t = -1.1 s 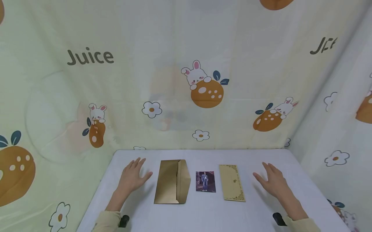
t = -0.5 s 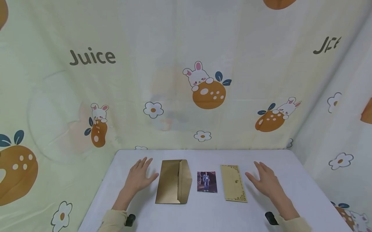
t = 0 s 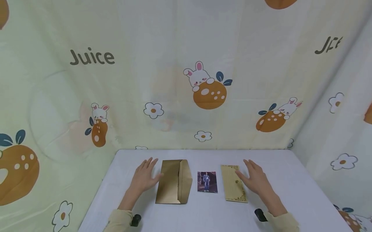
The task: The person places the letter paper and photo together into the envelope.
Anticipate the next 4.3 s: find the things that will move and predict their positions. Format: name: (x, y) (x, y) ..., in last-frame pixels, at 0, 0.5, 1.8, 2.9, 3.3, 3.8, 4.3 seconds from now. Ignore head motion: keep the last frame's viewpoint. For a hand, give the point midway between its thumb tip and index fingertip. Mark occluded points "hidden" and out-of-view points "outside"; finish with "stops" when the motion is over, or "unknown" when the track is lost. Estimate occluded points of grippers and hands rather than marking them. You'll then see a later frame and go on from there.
left hand: (167, 165) (173, 166) (187, 175) (186, 177) (185, 180) stops
right hand: (244, 164) (232, 163) (194, 175) (193, 180) (193, 180) (193, 180) (195, 178)

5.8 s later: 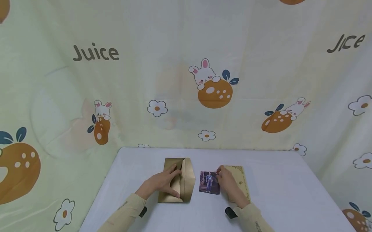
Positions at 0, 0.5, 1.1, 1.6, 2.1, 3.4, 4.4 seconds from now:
portrait photo: (210, 182) (209, 175) (197, 178) (186, 179) (182, 181) stops
right hand: (223, 171) (223, 166) (211, 167) (199, 168) (190, 168) (196, 165) (239, 174)

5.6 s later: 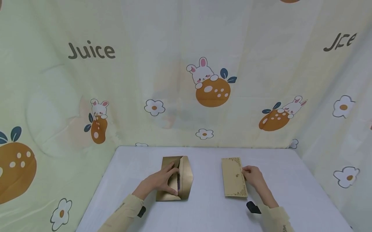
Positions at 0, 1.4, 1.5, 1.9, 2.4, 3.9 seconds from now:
folded beige letter paper: (234, 177) (206, 175) (203, 176) (192, 177) (184, 178) (179, 180)
right hand: (247, 169) (219, 167) (216, 167) (206, 168) (197, 169) (187, 171)

